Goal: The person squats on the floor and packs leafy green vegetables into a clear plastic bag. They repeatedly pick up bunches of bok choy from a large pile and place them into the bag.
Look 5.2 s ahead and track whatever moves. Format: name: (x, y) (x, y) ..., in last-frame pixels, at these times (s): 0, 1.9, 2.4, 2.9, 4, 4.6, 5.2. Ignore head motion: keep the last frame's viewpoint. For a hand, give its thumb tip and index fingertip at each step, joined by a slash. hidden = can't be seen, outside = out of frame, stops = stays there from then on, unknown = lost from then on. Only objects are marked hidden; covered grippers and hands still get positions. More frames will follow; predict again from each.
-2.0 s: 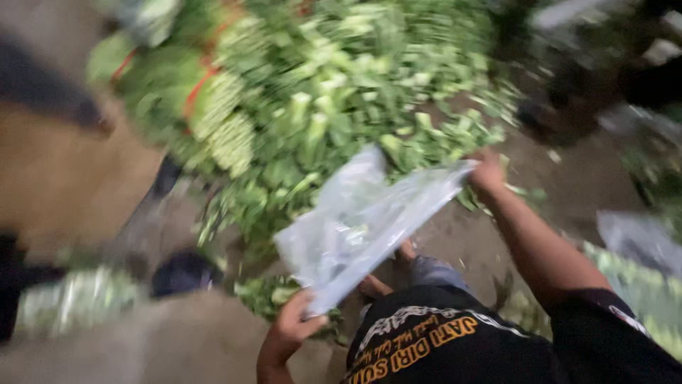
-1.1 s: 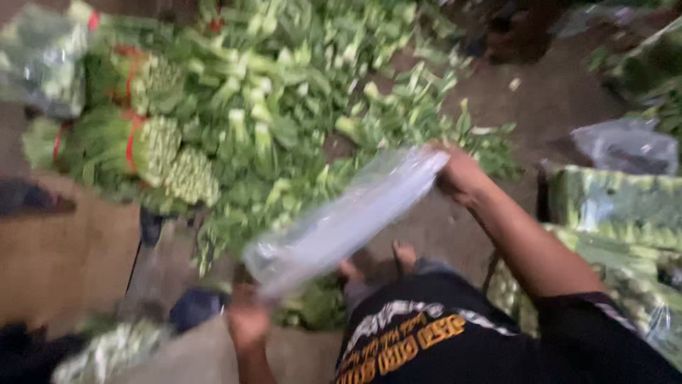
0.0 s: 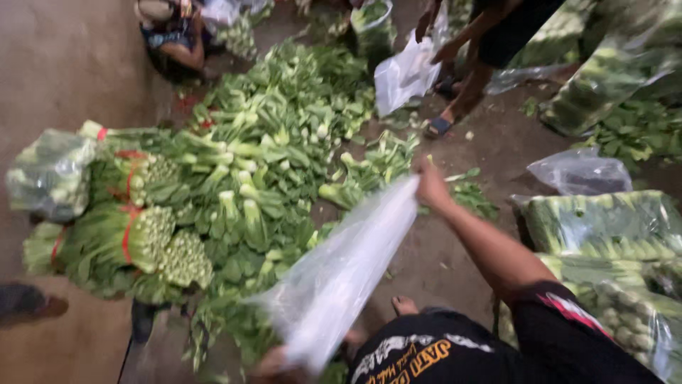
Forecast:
clear plastic bag: (341, 272) (371, 290) (340, 229) (368, 235) (356, 238) (347, 251) (335, 271)
left hand: (291, 351)/(291, 340) outside/(312, 370) (278, 326)/(266, 326) (287, 327)/(281, 327) (281, 342)/(271, 342) (256, 330)/(246, 321) (237, 330)/(225, 320)
right hand: (406, 201)/(414, 193) (418, 188)/(418, 187) (391, 140)/(394, 130) (395, 139)/(400, 130) (390, 155)/(396, 143) (402, 181)/(408, 169) (410, 211)/(408, 197)

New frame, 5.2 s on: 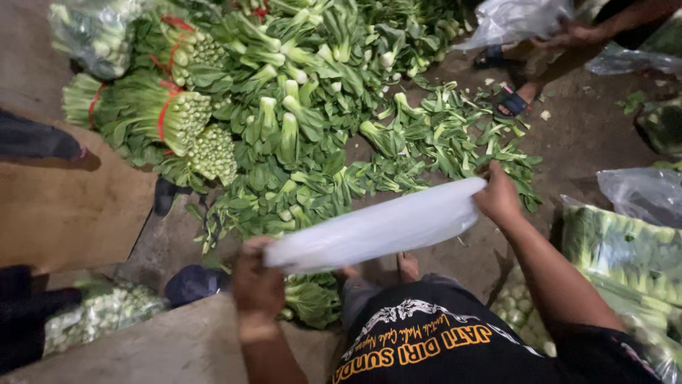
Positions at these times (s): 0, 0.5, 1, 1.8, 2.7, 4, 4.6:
clear plastic bag: (378, 227) (372, 241) (347, 241) (362, 167) (369, 178) (359, 196) (349, 206)
left hand: (271, 258)/(261, 245) (276, 254)/(275, 239) (251, 244)/(250, 227) (354, 161)/(361, 102) (340, 134)/(344, 129) (337, 200)/(343, 181) (319, 217)/(322, 192)
right hand: (474, 186)/(477, 170) (464, 221)/(466, 200) (444, 246)/(446, 228) (364, 172)/(378, 160) (416, 179)/(419, 183) (364, 226)/(375, 214) (354, 241)/(379, 227)

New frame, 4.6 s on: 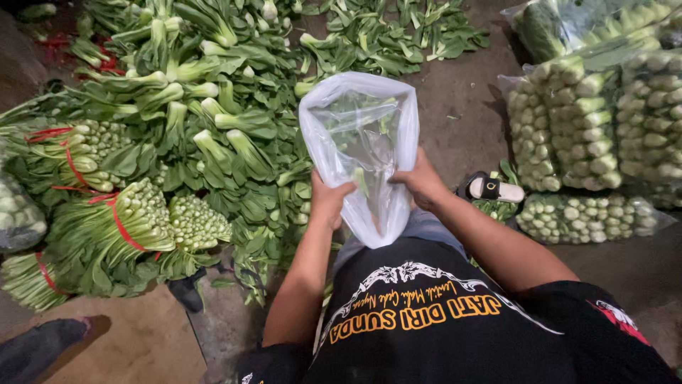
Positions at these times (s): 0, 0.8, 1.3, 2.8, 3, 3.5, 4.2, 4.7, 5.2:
clear plastic bag: (362, 153) (365, 185) (390, 234) (368, 141) stops
bunch of bok choy: hidden hidden hidden (286, 193) (301, 218) (319, 225) (323, 253) (309, 239) (324, 243)
left hand: (348, 182)/(330, 161) (351, 214)/(342, 197) (372, 234)/(364, 220) (287, 187)/(268, 195) (309, 214)/(289, 213) (318, 233)/(301, 226) (323, 261)/(309, 259) (315, 250)/(299, 251) (329, 256)/(322, 249)
right hand: (392, 175)/(399, 147) (398, 199)/(408, 175) (411, 229)/(413, 219) (329, 155)/(325, 139) (340, 151)/(327, 136) (317, 216)/(303, 205) (291, 182)/(290, 168) (308, 227)/(294, 216) (323, 237)/(307, 220)

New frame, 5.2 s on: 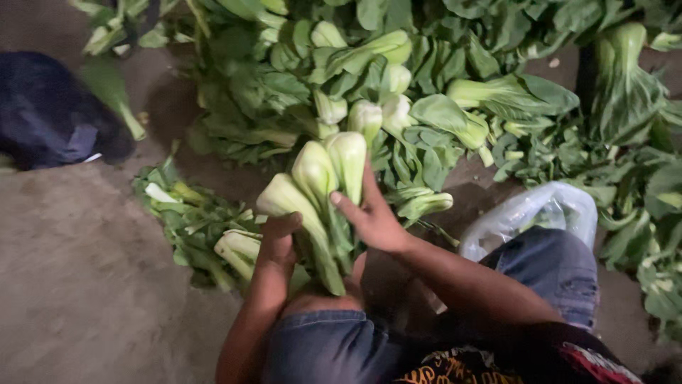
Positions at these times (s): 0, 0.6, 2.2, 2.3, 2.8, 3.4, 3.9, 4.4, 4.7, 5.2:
clear plastic bag: (530, 217) (530, 217) (530, 217) (530, 217) (490, 229) (486, 253) (445, 279) (444, 281) (446, 280) (469, 286)
bunch of bok choy: (320, 197) (314, 213) (495, 103) (624, 127) outside (554, 358) (485, 293) (487, 277) (474, 272) (490, 284)
left hand: (295, 215)/(299, 183) (300, 228)/(308, 208) (408, 123)/(420, 125) (497, 122)/(496, 130) (455, 226)/(455, 193) (491, 217)/(514, 191) (450, 218)/(453, 201) (455, 216)/(457, 200) (452, 220)/(453, 203) (473, 236)/(483, 225)
right hand: (338, 198)/(364, 147) (334, 199)/(353, 170) (433, 172)/(509, 131) (507, 160)/(598, 145) outside (488, 325)/(523, 341) (439, 302)/(481, 300) (442, 279)/(479, 277) (432, 273)/(467, 276) (466, 264)/(495, 272)

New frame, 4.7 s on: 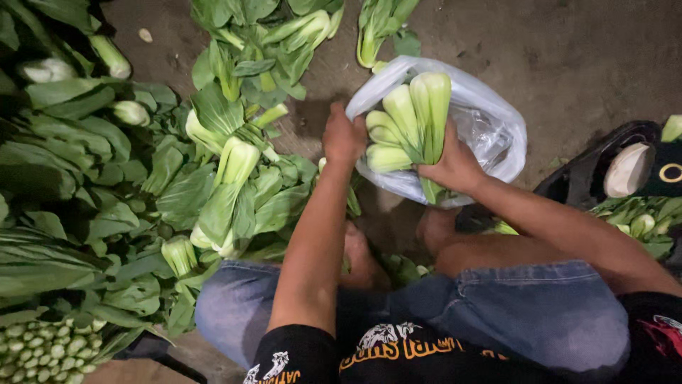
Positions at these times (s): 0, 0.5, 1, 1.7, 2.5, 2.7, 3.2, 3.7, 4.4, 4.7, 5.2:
clear plastic bag: (439, 131) (441, 123) (441, 122) (439, 119) (440, 115) (440, 113) (437, 113) (439, 95) (369, 179) stops
bunch of bok choy: (413, 128) (424, 126) (428, 120) (435, 115) (428, 104) (431, 103) (416, 121) (418, 106) (323, 217) stops
bunch of bok choy: hidden hidden hidden hidden hidden hidden hidden hidden (274, 276) (268, 289) (285, 290)
left hand: (360, 114)/(342, 105) (378, 97)/(366, 77) (381, 81)/(365, 75) (375, 111)/(351, 98) (363, 157)/(350, 138) (366, 155)/(352, 142) (392, 144)/(358, 129) (284, 104)/(284, 92) (300, 287)/(257, 264) (289, 290)/(253, 280) (299, 306)/(267, 279)
right hand: (414, 166)/(440, 102) (409, 124)/(444, 55) (399, 89)/(419, 43) (393, 138)/(397, 92) (387, 171)/(396, 146) (384, 169)/(390, 149) (421, 92)/(450, 45) (461, 61)/(480, 34) (233, 110)/(199, 61) (238, 166)/(192, 149) (275, 281)/(243, 256)

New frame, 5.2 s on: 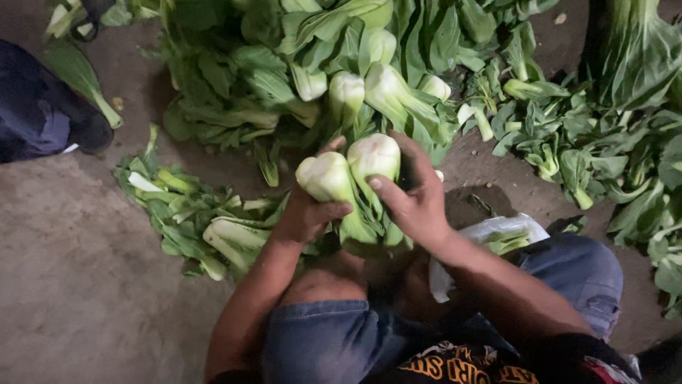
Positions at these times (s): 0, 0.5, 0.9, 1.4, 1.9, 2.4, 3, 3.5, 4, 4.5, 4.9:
clear plastic bag: (490, 240) (490, 240) (490, 240) (490, 240) (490, 240) (490, 240) (490, 240) (490, 240) (490, 240) (455, 261) (505, 240)
bunch of bok choy: (504, 241) (504, 241) (504, 241) (504, 241) (504, 241) (504, 241) (504, 241) (477, 250) (461, 256) (451, 259) (500, 236)
bunch of bok choy: (352, 187) (317, 181) (228, 192) (253, 179) (302, 165) (295, 170) (257, 177) (314, 132) (578, 120) (525, 368) (464, 366)
left hand: (346, 210)/(337, 151) (306, 210)/(300, 169) (228, 225)/(209, 173) (247, 203)/(229, 152) (288, 197)/(277, 146) (295, 201)/(297, 173) (234, 169)/(236, 143) (297, 150)/(294, 117) (571, 163)/(566, 135) (419, 255)/(430, 209) (498, 192)/(546, 172)
right hand: (373, 179)/(391, 133) (353, 189)/(358, 141) (394, 110)/(420, 64) (345, 105)/(374, 72) (324, 180)/(355, 109) (316, 159)/(330, 121) (371, 8)/outside (350, 138)/(374, 77) (535, 180)/(679, 154) (483, 369)/outside (427, 363)/outside

